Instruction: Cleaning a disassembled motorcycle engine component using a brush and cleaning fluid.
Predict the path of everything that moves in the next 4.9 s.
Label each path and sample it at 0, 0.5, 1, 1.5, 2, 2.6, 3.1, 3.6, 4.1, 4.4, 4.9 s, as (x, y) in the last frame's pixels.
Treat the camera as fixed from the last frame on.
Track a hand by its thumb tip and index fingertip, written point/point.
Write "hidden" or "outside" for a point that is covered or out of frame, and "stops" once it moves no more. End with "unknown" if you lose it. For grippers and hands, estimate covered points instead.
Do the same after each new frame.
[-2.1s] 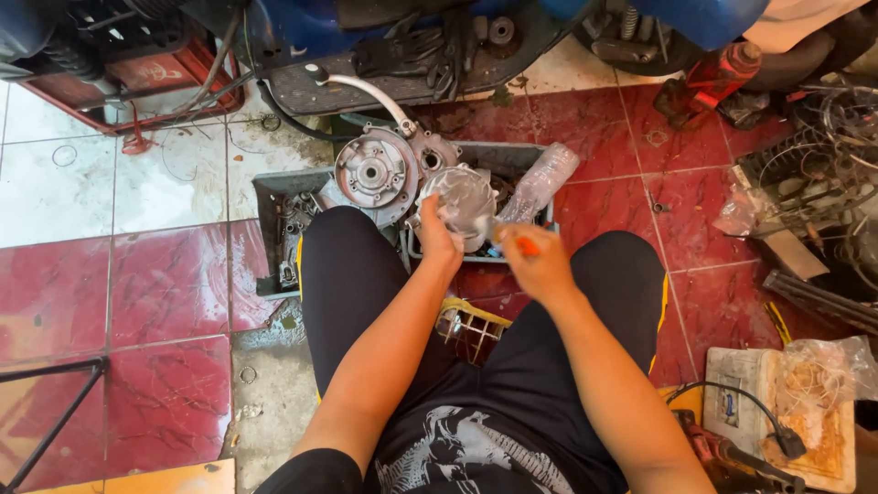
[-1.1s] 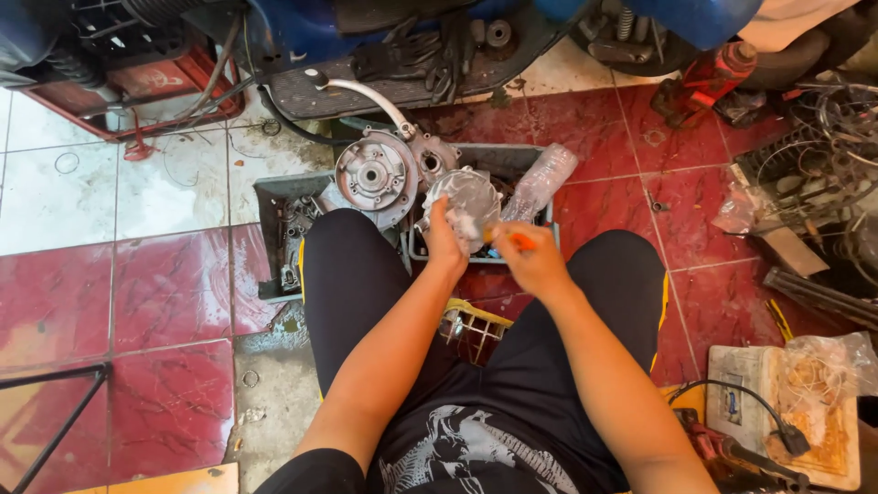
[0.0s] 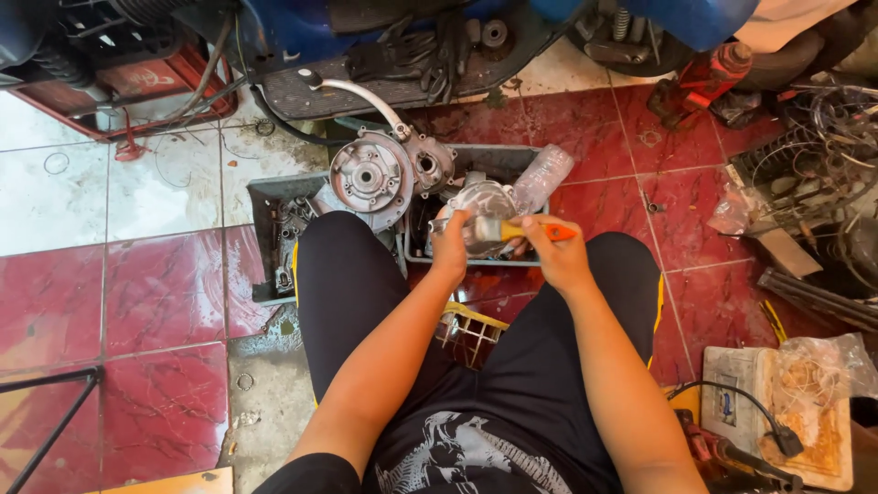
orange-handled paintbrush: (521, 229) (541, 219) (554, 213) (546, 212) (541, 218) (544, 214) (533, 226) (543, 218) (547, 215) (544, 221) (512, 237)
left hand: (471, 214)/(465, 206) (486, 223)/(480, 226) (495, 228)/(482, 233) (488, 222)/(476, 226) (490, 219)/(474, 227) (494, 228)/(472, 231) (495, 229)/(474, 231) (500, 231)/(477, 235) (494, 231)/(479, 239) (479, 216)/(480, 212) (463, 200)/(445, 207)
right hand: (520, 221)/(511, 224) (537, 211)/(530, 211) (563, 205)/(550, 197) (553, 209)/(539, 200) (545, 213)/(531, 208) (548, 211)/(536, 207) (533, 224)/(519, 221) (545, 213)/(533, 214) (542, 213)/(532, 211) (538, 223)/(527, 221) (506, 243)/(493, 242)

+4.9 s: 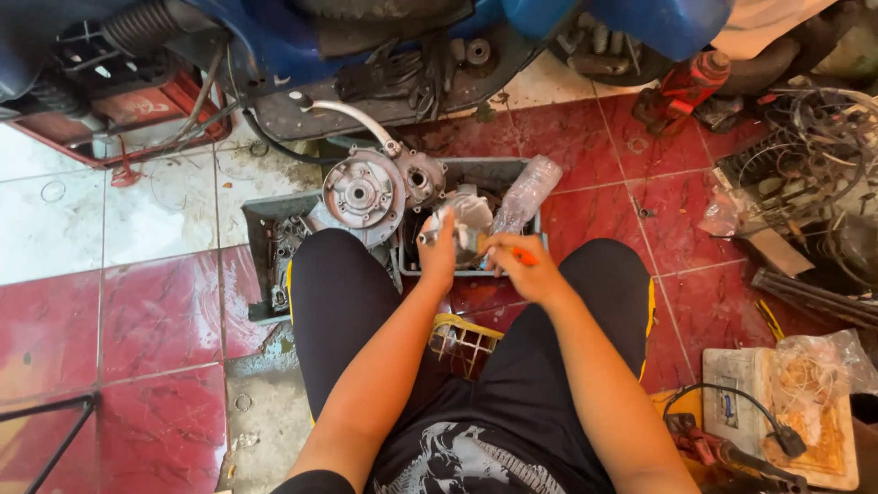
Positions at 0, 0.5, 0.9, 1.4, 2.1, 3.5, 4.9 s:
round silver metal engine cover: (464, 226) (450, 230) (438, 245) (429, 234) (433, 235) (455, 244) (458, 241)
orange-handled paintbrush: (499, 247) (531, 225) (542, 217) (547, 223) (561, 171) (565, 153) (570, 163)
clear plastic bottle with blue cap: (524, 200) (524, 200) (524, 200) (528, 193) (561, 119) (532, 112) (552, 108)
left hand: (451, 212)/(434, 220) (430, 211)/(413, 234) (418, 226)/(406, 246) (407, 217)/(396, 239) (401, 219)/(397, 252) (407, 216)/(433, 234) (408, 225)/(439, 237)
right hand: (493, 253)/(481, 252) (522, 228)/(514, 223) (534, 211)/(526, 214) (496, 226)/(532, 220) (524, 159)/(558, 164) (507, 171)/(555, 129) (517, 184)/(557, 129)

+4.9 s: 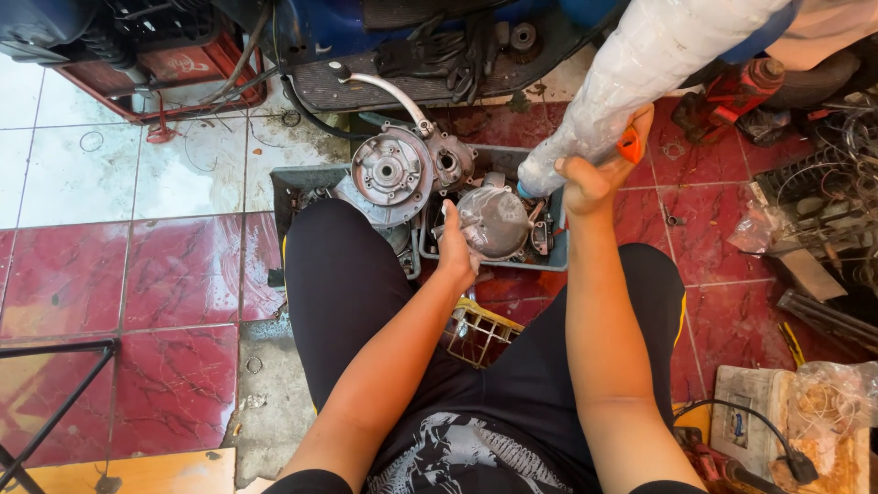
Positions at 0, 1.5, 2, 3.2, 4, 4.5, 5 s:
round silver metal engine cover: (491, 222) (472, 207) (497, 211) (477, 210) (471, 209) (470, 208) (494, 213)
orange-handled paintbrush: (628, 144) (576, 204) (551, 210) (503, 251) (510, 235) (521, 226) (541, 222)
clear plastic bottle with blue cap: (628, 75) (552, 196) (560, 181) stops
left hand: (443, 200)/(471, 218) (425, 188)/(460, 200) (469, 186)/(479, 198) (451, 194)/(452, 207) (436, 191)/(455, 208) (437, 191)/(451, 203) (480, 201)/(467, 197)
right hand: (567, 163)/(618, 107) (554, 190)/(566, 200) (550, 213)/(547, 208) (495, 253)/(495, 256) (507, 228)/(506, 233) (524, 221)/(514, 226) (536, 212)/(528, 226)

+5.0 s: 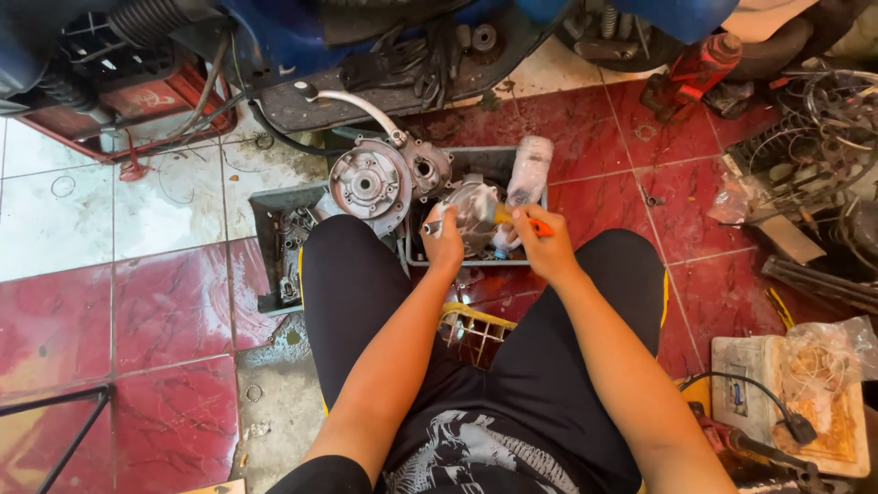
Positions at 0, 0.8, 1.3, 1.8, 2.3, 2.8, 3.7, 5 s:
round silver metal engine cover: (471, 215) (482, 225) (469, 215) (492, 224) (489, 227) (487, 228) (467, 216) (459, 211)
orange-handled paintbrush: (516, 220) (527, 207) (522, 209) (541, 193) (539, 205) (530, 209) (506, 233) (513, 222)
left hand: (455, 205)/(443, 202) (456, 203)/(468, 234) (446, 210)/(446, 211) (463, 215)/(473, 214) (465, 216)/(470, 221) (472, 215)/(474, 241) (447, 207)/(440, 218) (424, 202)/(435, 214)
right hand: (510, 211)/(504, 225) (530, 199)/(522, 210) (525, 201)/(516, 211) (554, 184)/(537, 183) (546, 197)/(534, 200) (534, 199)/(522, 212) (499, 231)/(496, 231) (506, 219)/(504, 222)

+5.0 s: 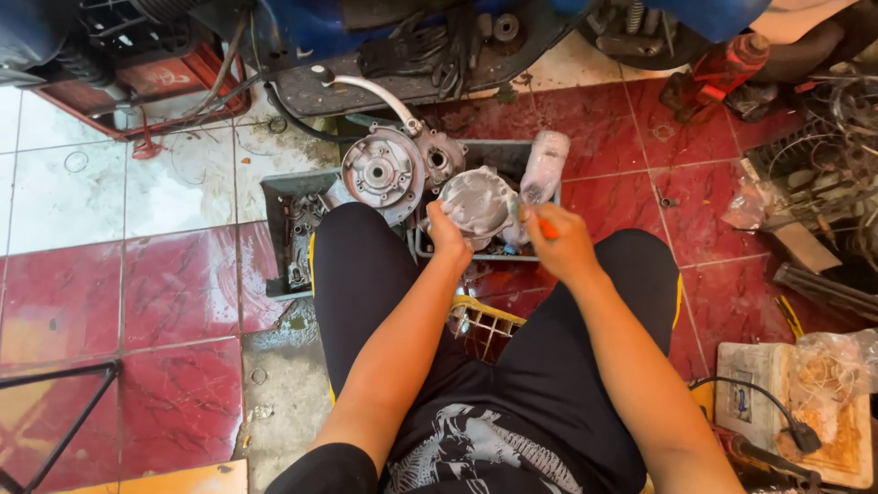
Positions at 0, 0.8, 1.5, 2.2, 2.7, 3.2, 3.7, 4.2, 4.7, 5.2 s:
round silver metal engine cover: (476, 204) (483, 207) (482, 208) (477, 201) (477, 202) (473, 205) (479, 204) (484, 209) (505, 229) (501, 204)
orange-handled paintbrush: (532, 218) (536, 214) (561, 209) (553, 211) (550, 211) (538, 224) (507, 247) (589, 193) (538, 198) (527, 212)
left hand: (441, 194)/(451, 206) (449, 193)/(465, 204) (444, 205)/(460, 207) (437, 192)/(454, 205) (436, 194)/(452, 208) (437, 197)/(452, 204) (443, 199)/(456, 207) (450, 202)/(460, 211) (482, 221)/(489, 230) (465, 189)/(485, 189)
right hand: (526, 214)/(523, 218) (538, 204)/(532, 214) (568, 202)/(556, 203) (558, 202)/(548, 214) (550, 205)/(543, 215) (532, 217)/(528, 227) (500, 243)/(499, 246) (604, 186)/(587, 182) (569, 180)/(543, 185) (544, 200)/(527, 191)

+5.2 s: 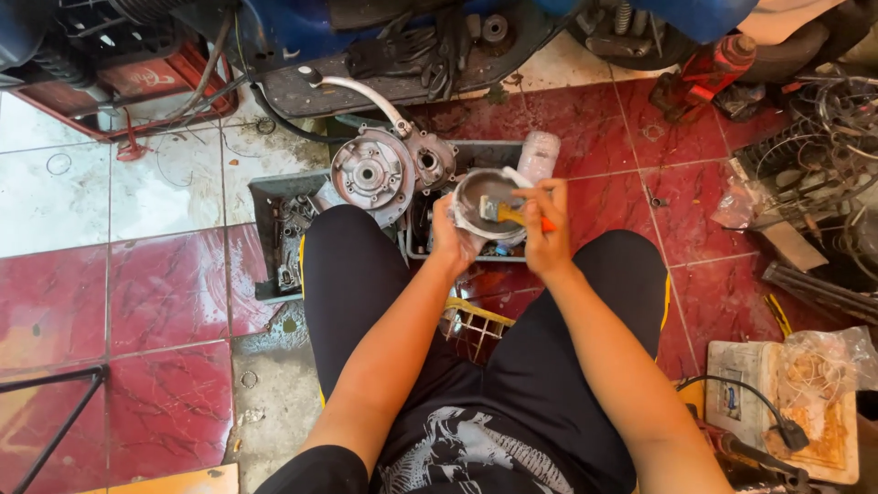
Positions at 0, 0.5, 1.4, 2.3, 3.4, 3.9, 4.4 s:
orange-handled paintbrush: (514, 215) (516, 214) (530, 219) (559, 199) (510, 227) (500, 237) (522, 220)
left hand: (454, 191)/(474, 191) (459, 210)/(472, 210) (461, 211)/(471, 212) (466, 204)/(476, 201) (459, 197)/(453, 193) (454, 204)/(467, 197) (450, 208)/(463, 203)
right hand: (532, 203)/(515, 194) (504, 208)/(503, 208) (536, 211)/(529, 222) (570, 186)/(553, 187) (506, 219)/(501, 226) (491, 230)/(484, 238) (516, 216)/(512, 224)

